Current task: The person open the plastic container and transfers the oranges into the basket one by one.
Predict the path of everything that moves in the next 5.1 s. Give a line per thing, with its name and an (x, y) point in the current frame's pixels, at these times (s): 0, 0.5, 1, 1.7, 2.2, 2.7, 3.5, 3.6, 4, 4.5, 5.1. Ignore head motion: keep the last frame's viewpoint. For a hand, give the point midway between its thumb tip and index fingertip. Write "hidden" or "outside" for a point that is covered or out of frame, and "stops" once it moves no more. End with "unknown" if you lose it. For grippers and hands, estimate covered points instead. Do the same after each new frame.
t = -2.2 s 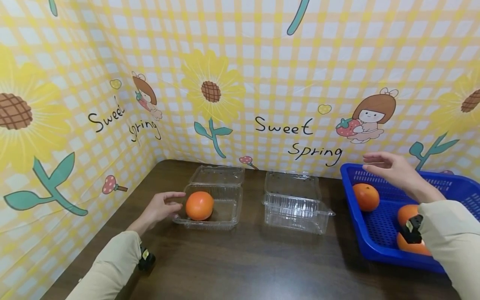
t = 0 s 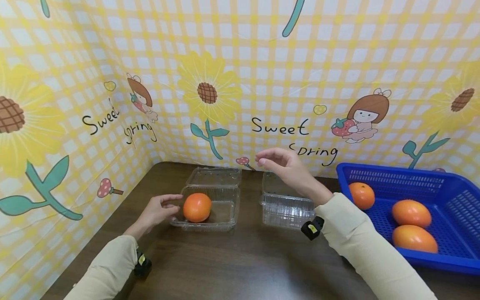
right hand: (251, 159) (227, 159) (206, 169) (195, 178) (190, 183) (189, 187) (188, 195) (188, 196) (189, 198) (191, 200) (192, 203)

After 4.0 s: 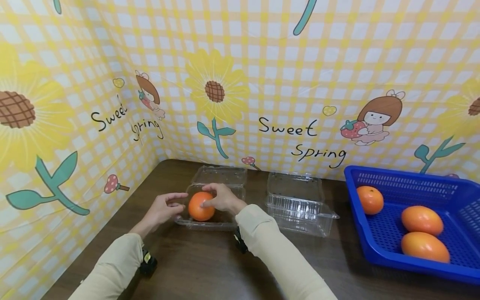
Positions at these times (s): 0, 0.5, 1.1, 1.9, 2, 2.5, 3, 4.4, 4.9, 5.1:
round orange: (202, 206) (202, 207) (203, 208) (204, 209) (205, 209) (205, 210) (208, 210) (212, 207) (218, 206) (222, 203)
right hand: (194, 197) (196, 199) (197, 202) (197, 203) (198, 203) (199, 204) (201, 204) (204, 201) (209, 201) (214, 199)

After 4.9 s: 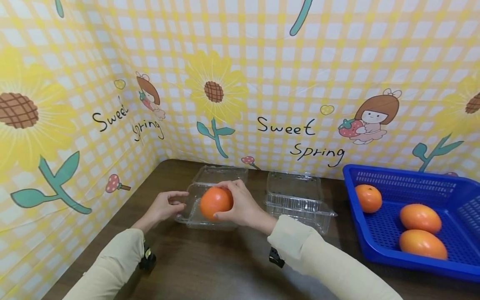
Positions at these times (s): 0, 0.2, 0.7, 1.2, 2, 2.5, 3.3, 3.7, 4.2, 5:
round orange: (217, 204) (221, 202) (245, 194) (288, 191) (331, 191) (363, 191) (391, 198) (383, 203) (381, 213) (382, 223)
right hand: (208, 199) (213, 198) (238, 191) (281, 188) (324, 187) (357, 186) (383, 193) (376, 195) (371, 204) (377, 203)

